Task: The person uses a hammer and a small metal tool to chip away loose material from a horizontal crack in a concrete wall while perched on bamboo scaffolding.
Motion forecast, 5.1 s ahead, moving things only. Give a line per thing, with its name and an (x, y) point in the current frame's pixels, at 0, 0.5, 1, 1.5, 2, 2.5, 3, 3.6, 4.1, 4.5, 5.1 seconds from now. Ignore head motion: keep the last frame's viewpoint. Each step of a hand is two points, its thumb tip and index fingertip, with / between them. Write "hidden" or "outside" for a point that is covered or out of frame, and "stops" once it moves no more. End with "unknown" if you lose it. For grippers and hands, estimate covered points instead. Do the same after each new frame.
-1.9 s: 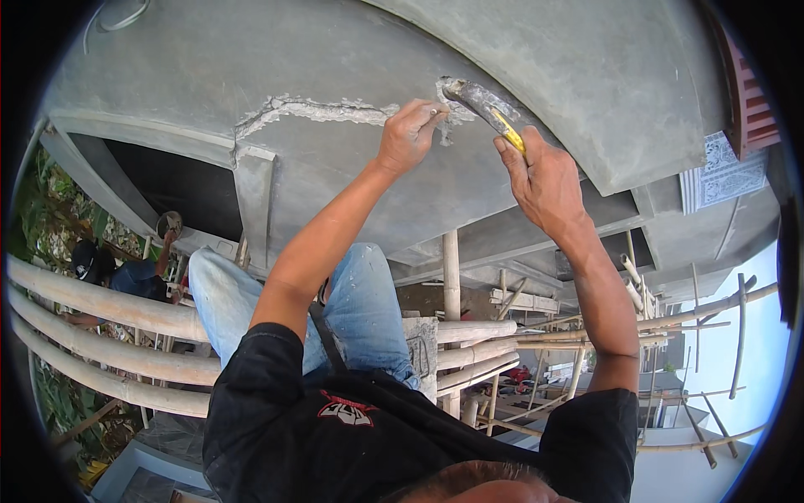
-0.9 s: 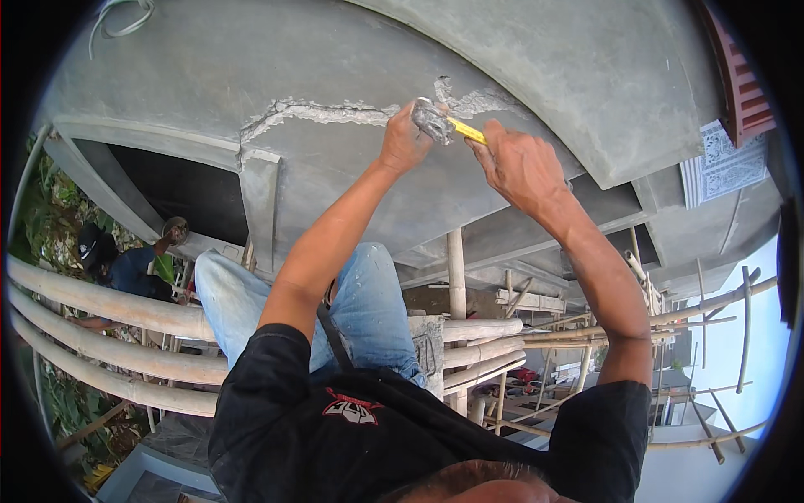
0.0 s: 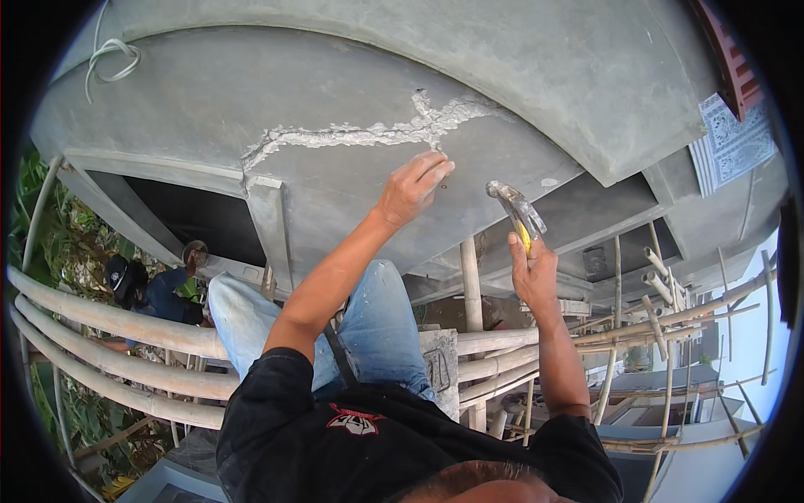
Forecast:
claw hammer with yellow handle: (523, 226) (514, 254) (513, 241) (513, 233) (527, 250) (516, 237) (514, 224) (513, 251) (499, 264) (483, 277) (483, 287)
small nail-like metal chisel: (443, 176) (452, 164) (463, 162) (469, 156) (466, 156) (466, 154) (468, 148) (452, 182) (413, 110) (416, 113) (413, 128)
left hand: (440, 174)/(451, 164) (442, 163)/(454, 147) (454, 161)/(461, 148) (459, 157)/(464, 143) (458, 157)/(463, 143) (456, 156)/(462, 142) (457, 152)/(463, 139) (451, 181)/(458, 167) (420, 113)/(422, 105) (423, 120)/(426, 114) (419, 132)/(421, 128)
right hand: (510, 237)/(518, 238) (504, 264)/(505, 281) (497, 252)/(495, 261) (486, 229)/(487, 245) (497, 235)/(490, 248) (493, 228)/(490, 242) (488, 220)/(487, 234) (493, 247)/(483, 268) (477, 267)/(473, 274) (463, 281)/(459, 278) (470, 286)/(465, 285)

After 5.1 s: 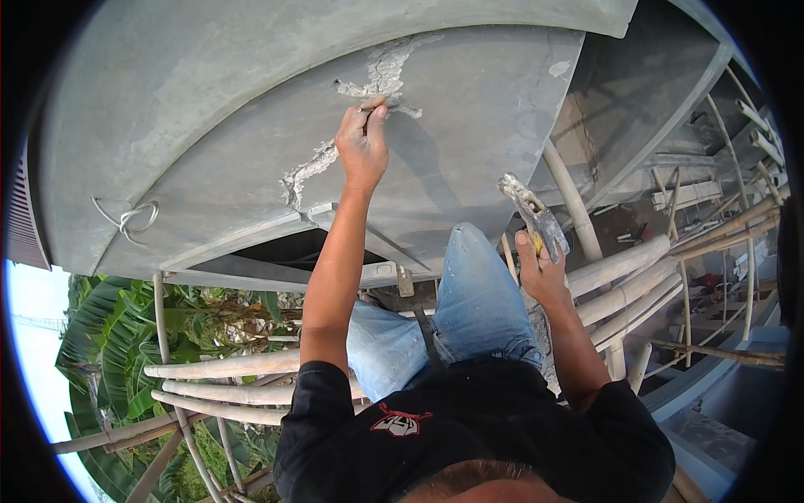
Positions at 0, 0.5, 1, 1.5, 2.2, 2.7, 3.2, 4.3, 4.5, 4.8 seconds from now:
claw hammer with yellow handle: (536, 230) (406, 100) (398, 93) (393, 75) (407, 104) (392, 94) (400, 117) (459, 97) (461, 95) (471, 165)
small nail-like metal chisel: (373, 108) (372, 101) (391, 99) (400, 102) (388, 102) (380, 103) hidden (343, 94) (354, 103) (363, 134)
left hand: (381, 108)/(382, 101) (381, 105)/(382, 102) (397, 103)/(397, 102) (401, 107)/(403, 103) (397, 111)/(396, 109) (386, 107)/(386, 101) (400, 118)/(396, 108) (351, 98)/(351, 89) (358, 104)/(357, 95) (368, 121)/(361, 112)
right hand: (517, 236)/(516, 235) (415, 128)/(448, 120) (415, 112)/(446, 97) (401, 108)/(439, 98) (417, 119)/(450, 107) (404, 116)/(436, 99) (420, 122)/(437, 105) (453, 121)/(487, 118) (456, 125)/(485, 122) (469, 175)/(482, 167)

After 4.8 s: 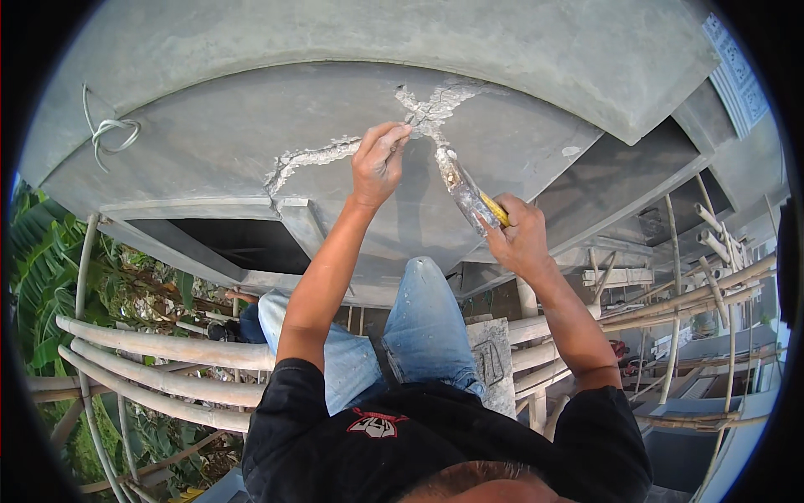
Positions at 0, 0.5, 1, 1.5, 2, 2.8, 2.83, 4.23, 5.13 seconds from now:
claw hammer with yellow handle: (487, 206) (439, 232) (442, 238) (440, 246) (436, 220) (473, 232) stops
small nail-like metal chisel: (397, 145) (407, 146) (412, 145) (411, 143) (410, 143) (384, 115) (382, 115) (439, 136) (446, 140)
left hand: (405, 134)/(406, 124) (406, 149)/(417, 134) (409, 147)/(423, 132) (404, 147)/(420, 136) (405, 147)/(419, 133) (384, 113)/(388, 110) (384, 115)/(388, 112) (421, 138)/(443, 121) (427, 138)/(448, 123)
right hand: (484, 214)/(496, 211) (437, 234)/(466, 218) (448, 226)/(474, 210) (451, 233)/(474, 216) (450, 219)/(473, 207) (471, 243)/(493, 239) (471, 242)/(493, 238) (454, 226)/(452, 244) (450, 195)/(440, 219)

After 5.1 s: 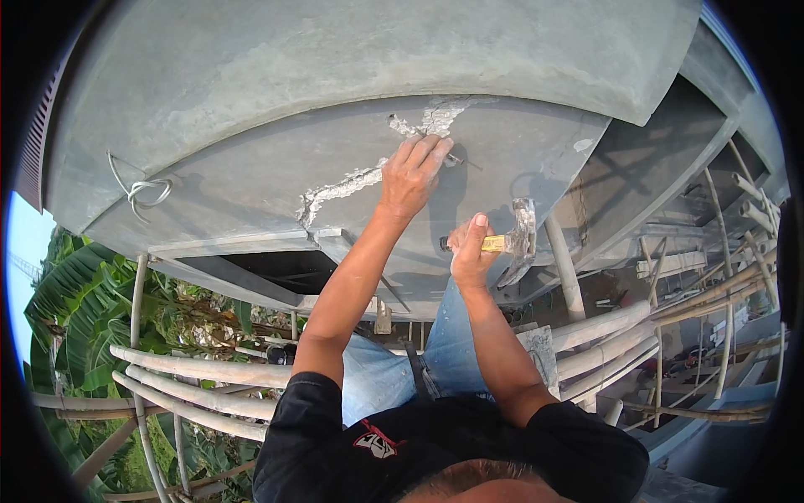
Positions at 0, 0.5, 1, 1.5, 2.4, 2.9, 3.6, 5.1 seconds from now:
claw hammer with yellow handle: (498, 243) (480, 218) (488, 231) (490, 238) (511, 215) (505, 242) (526, 240) (423, 120)
small nail-like metal chisel: (451, 157) (449, 153) (448, 156) (413, 163) (403, 143) (443, 170) (388, 126) (407, 124)
left hand: (434, 158)/(448, 140) (431, 155)/(445, 139) (430, 155)/(443, 140) (408, 157)/(415, 145) (405, 143)/(405, 130) (429, 170)/(440, 154) (397, 129)/(397, 122) (411, 132)/(411, 125)
right hand: (465, 211)/(460, 236) (460, 207)/(458, 236) (451, 201)/(451, 228) (466, 223)/(468, 253) (485, 228)/(496, 232) (483, 251)/(494, 268) (513, 258)/(515, 266) (423, 150)/(453, 136)

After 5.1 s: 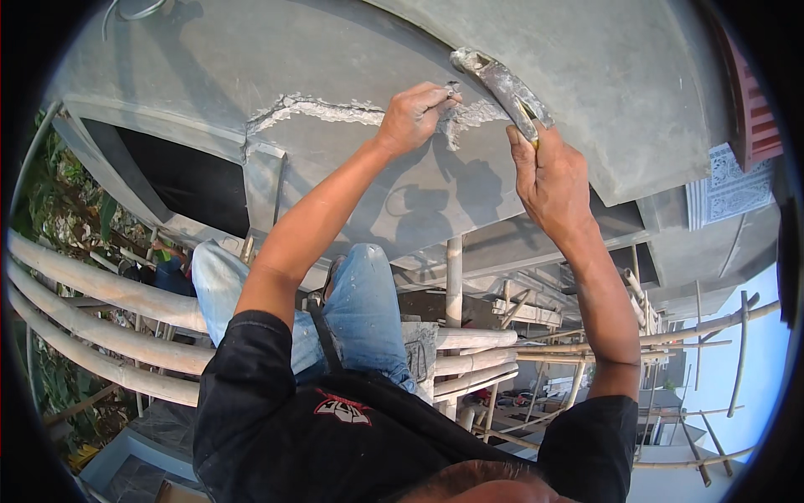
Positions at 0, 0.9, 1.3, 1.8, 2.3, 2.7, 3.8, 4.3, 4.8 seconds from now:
claw hammer with yellow handle: (521, 116) (510, 119) (518, 132) (474, 96) (506, 119) (529, 156) (488, 127) (474, 108) (507, 113)
small nail-like metal chisel: (450, 96) (444, 84) (420, 101) (429, 94) (440, 121) (425, 115) hidden hidden (440, 84)
left hand: (447, 103)/(453, 98) (443, 89)/(443, 93) (427, 102)/(430, 100) (444, 92)/(437, 92) (444, 124)/(443, 120) (435, 121)/(435, 120) (436, 103)/(445, 92) (432, 102)/(444, 93) (440, 91)/(439, 90)
right hand: (507, 135)/(530, 141) (505, 133)/(527, 145) (512, 147)/(533, 161) (477, 113)/(501, 123) (502, 136)/(524, 151) (522, 168)/(536, 183) (490, 136)/(513, 137) (485, 132)/(509, 136) (503, 136)/(524, 145)

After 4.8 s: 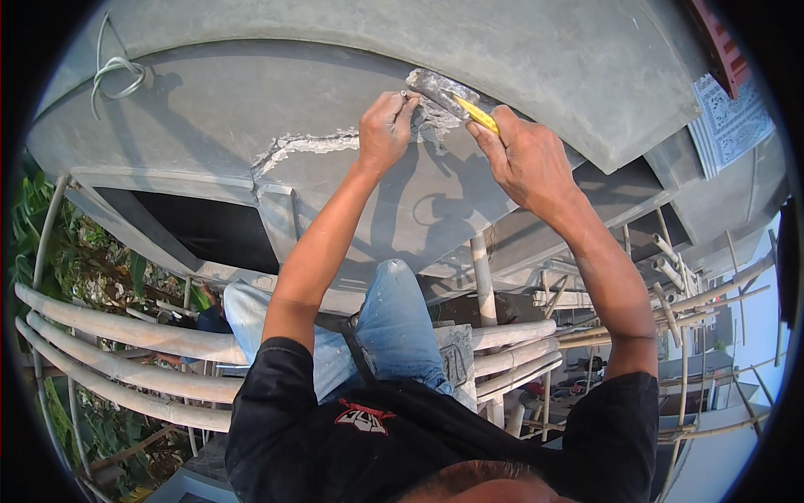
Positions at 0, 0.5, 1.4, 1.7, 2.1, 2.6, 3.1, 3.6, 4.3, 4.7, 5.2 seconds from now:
claw hammer with yellow handle: (471, 109) (466, 107) (442, 96) (439, 89) (523, 153) (516, 242) (500, 256) (484, 237) (471, 218) (488, 246) (490, 246)
small nail-like metal chisel: (410, 97) (415, 99) hidden hidden (414, 126) (442, 166) (452, 163) (462, 166) (459, 162) (447, 184) (412, 142)
left hand: (412, 103)/(411, 102) (412, 107)/(414, 103) (411, 102)/(414, 99) (407, 93)/(406, 92) (414, 130)/(417, 130) (430, 169)/(450, 154) (436, 166)/(458, 147) (439, 164)/(460, 145) (442, 164)/(459, 147) (442, 177)/(457, 164) (416, 143)/(417, 134)
right hand: (471, 133)/(497, 136) (463, 119)/(490, 119) (446, 113)/(476, 119) (448, 110)/(475, 113) (515, 166)/(527, 181) (504, 249)/(498, 259) (488, 265)/(480, 275) (469, 232)/(455, 245) (461, 227)/(452, 240) (474, 251)/(466, 264) (478, 252)/(473, 265)

